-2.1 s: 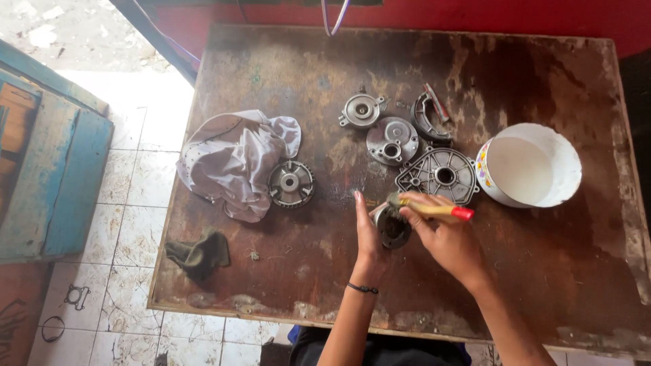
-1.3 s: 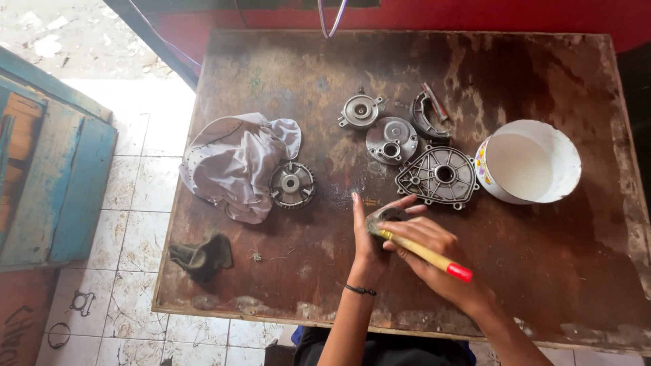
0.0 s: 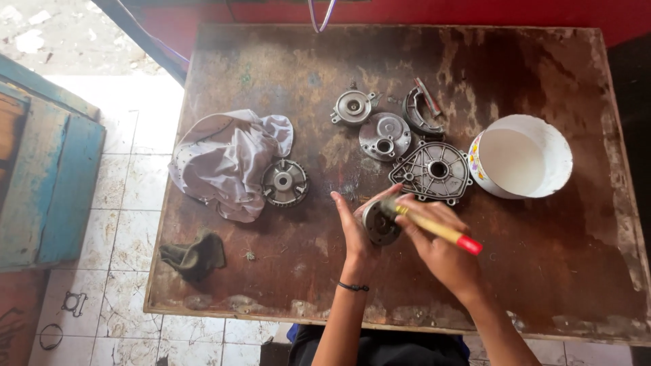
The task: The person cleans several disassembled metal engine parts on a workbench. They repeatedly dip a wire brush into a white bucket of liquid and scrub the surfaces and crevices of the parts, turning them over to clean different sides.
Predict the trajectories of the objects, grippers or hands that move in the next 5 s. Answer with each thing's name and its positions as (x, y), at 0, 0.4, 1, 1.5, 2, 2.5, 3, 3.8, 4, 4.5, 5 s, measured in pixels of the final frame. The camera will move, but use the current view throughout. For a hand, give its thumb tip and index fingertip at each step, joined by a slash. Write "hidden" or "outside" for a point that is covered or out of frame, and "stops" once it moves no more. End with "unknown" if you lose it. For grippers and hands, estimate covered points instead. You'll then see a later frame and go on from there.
wooden-handled brush with red tip: (430, 226) (420, 256) (427, 256) (451, 247) (431, 271) (432, 237) (423, 256) (420, 257) (421, 261) (409, 257) (420, 252)
round metal clutch disc with holes: (381, 223) (380, 217) (377, 216) (380, 217) (378, 215) (373, 216) stops
left hand: (331, 195)/(400, 187) (327, 199)/(389, 178) (326, 198)/(379, 176) (331, 201)/(383, 180) (329, 198)/(385, 178) (323, 198)/(377, 178) (321, 201)/(372, 183) stops
right hand: (392, 233)/(391, 212) (389, 246)/(391, 227) (397, 241)/(398, 220) (407, 247)/(406, 227) (403, 251)/(400, 232) (395, 239)/(395, 220) (388, 244)/(389, 226) (394, 247)/(394, 224) (389, 251)/(387, 229) (392, 245)/(388, 222) (396, 250)/(391, 227)

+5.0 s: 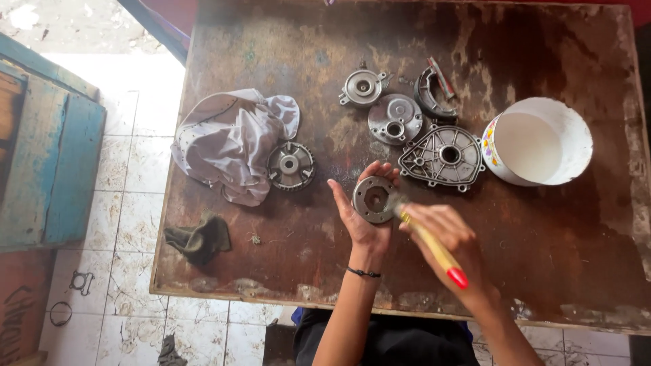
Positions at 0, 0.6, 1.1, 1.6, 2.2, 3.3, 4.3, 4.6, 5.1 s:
wooden-handled brush with red tip: (428, 240) (432, 252) (434, 238) (428, 246) (425, 240) (443, 191) (433, 222) (442, 217) (454, 199)
round metal clutch disc with holes: (375, 199) (379, 199) (391, 206) (394, 209) (396, 209) (402, 207) (397, 200) (398, 199) (402, 204)
left hand: (327, 183)/(378, 164) (333, 179)/(385, 163) (347, 178)/(402, 165) (354, 181)/(413, 173) (355, 177)/(421, 174) (357, 175)/(420, 173) (353, 168)/(419, 167) stops
right hand: (403, 237)/(399, 213) (409, 243)/(400, 221) (405, 224)/(407, 202) (397, 228)/(398, 206) (402, 224)/(401, 201) (406, 210)/(405, 195) (399, 213)/(399, 195) (401, 214)/(400, 194) (408, 207)/(408, 189)

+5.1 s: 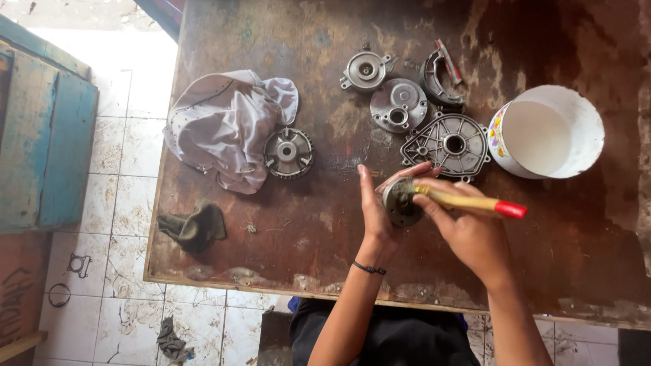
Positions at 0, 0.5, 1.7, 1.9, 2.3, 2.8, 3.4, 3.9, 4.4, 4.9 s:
wooden-handled brush with red tip: (458, 200) (448, 220) (431, 229) (503, 215) (541, 239) (546, 243) (522, 245) (395, 220) (401, 189) (413, 151)
round metal clutch disc with holes: (403, 202) (397, 200) (392, 199) (395, 199) (391, 198) (407, 198) (400, 207) (391, 196) (389, 177) (390, 171)
left hand: (353, 166)/(425, 165) (348, 165)/(422, 164) (343, 167)/(417, 165) (344, 168)/(413, 163) (384, 166)/(403, 164) (424, 196)/(425, 166) (408, 190)/(405, 160) (379, 223)/(373, 186) (389, 200)/(367, 165) (384, 192)/(355, 154)
right hand: (409, 207)/(409, 188) (407, 208)/(408, 190) (397, 212)/(399, 192) (431, 202)/(435, 183) (480, 222)/(479, 205) (488, 226)/(486, 209) (471, 233)/(468, 217) (382, 215)/(386, 198) (392, 188)/(394, 175) (388, 166)/(392, 157)

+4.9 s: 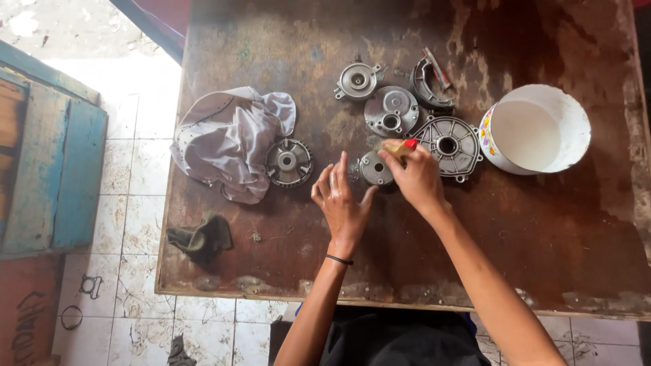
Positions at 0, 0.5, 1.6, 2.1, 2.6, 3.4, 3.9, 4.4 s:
wooden-handled brush with red tip: (398, 147) (381, 159) (375, 171) (386, 149) (356, 180) (376, 169) (391, 183) (380, 189)
round metal clutch disc with holes: (377, 168) (370, 167) (363, 164) (364, 168) (362, 165) stops
left hand: (374, 189)/(343, 154) (382, 183)/(348, 140) (374, 176)/(347, 142) (377, 183)/(342, 140) (367, 178)/(339, 137) stops
right hand: (376, 164)/(379, 155) (368, 167)/(367, 153) (367, 174)/(365, 160) (374, 167)/(372, 154) (358, 171)/(355, 155) (376, 173)/(359, 162) (388, 179)/(373, 167) (384, 177)/(368, 168)

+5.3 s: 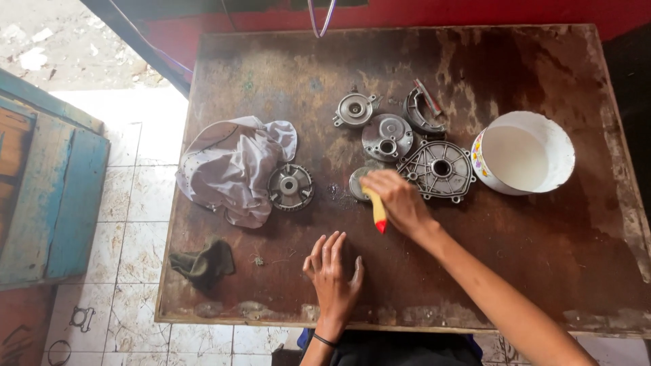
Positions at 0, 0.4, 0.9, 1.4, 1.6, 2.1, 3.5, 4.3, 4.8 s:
wooden-handled brush with red tip: (375, 203) (375, 235) (378, 239) (375, 226) (390, 191) (381, 200) (387, 189) (376, 198) (374, 197)
left hand: (359, 258)/(339, 231) (353, 211)/(343, 152) (356, 205)/(341, 152) (357, 207)/(338, 153) (358, 206)/(339, 152) (361, 206)/(343, 154) (357, 210)/(340, 159) (354, 210)/(337, 160) (358, 208)/(342, 157)
right hand: (377, 192)/(362, 185) (375, 209)/(360, 197) (378, 211)/(365, 197) (377, 207)/(365, 195) (374, 197)/(368, 183) (374, 200)/(375, 188) (376, 196)/(376, 186) (368, 201)/(368, 190) (371, 199)/(372, 187)

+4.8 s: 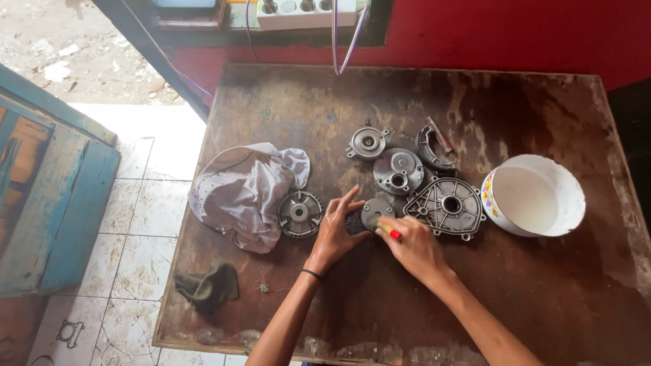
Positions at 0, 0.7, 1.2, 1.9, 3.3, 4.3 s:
wooden-handled brush with red tip: (386, 227) (387, 224) (387, 219) (365, 243) (390, 210) (401, 207)
right hand: (383, 229)/(384, 217) (384, 226)/(384, 218) (387, 224)/(384, 218) (372, 231)/(369, 219) (382, 223)/(379, 210) (389, 222)/(391, 217)

